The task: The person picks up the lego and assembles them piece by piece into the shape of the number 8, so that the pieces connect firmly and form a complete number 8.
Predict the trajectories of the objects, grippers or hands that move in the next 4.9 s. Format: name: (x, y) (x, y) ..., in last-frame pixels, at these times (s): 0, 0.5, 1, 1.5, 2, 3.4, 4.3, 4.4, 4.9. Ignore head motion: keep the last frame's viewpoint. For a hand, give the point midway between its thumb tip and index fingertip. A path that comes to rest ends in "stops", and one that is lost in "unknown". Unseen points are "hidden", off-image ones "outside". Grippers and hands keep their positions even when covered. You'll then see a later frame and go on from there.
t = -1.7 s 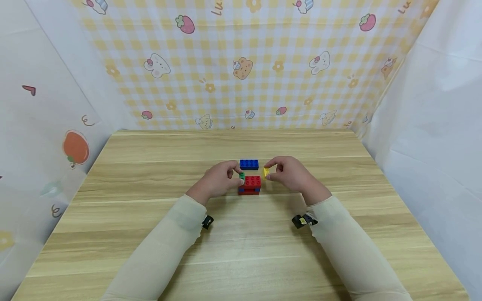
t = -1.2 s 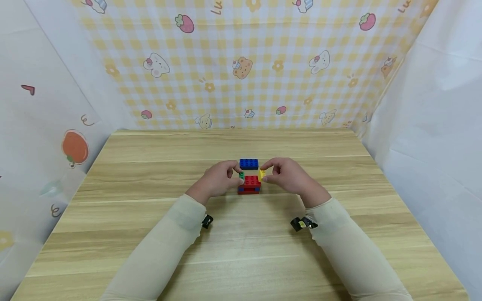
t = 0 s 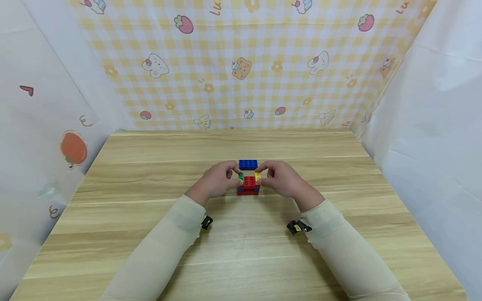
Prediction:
right hand: (254, 178) (254, 178) (254, 178) (254, 178) (254, 178) (253, 161) (250, 166) stops

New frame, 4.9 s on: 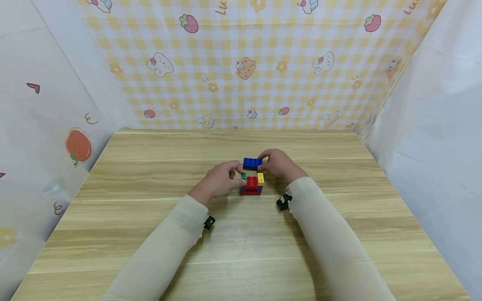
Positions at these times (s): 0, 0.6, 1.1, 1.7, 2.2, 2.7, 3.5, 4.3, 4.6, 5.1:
long blue lego brick: (253, 163) (254, 161) (254, 160) (257, 162) (256, 167) (255, 171) stops
right hand: (255, 165) (256, 163) (257, 162) (260, 165) (260, 169) (259, 173) stops

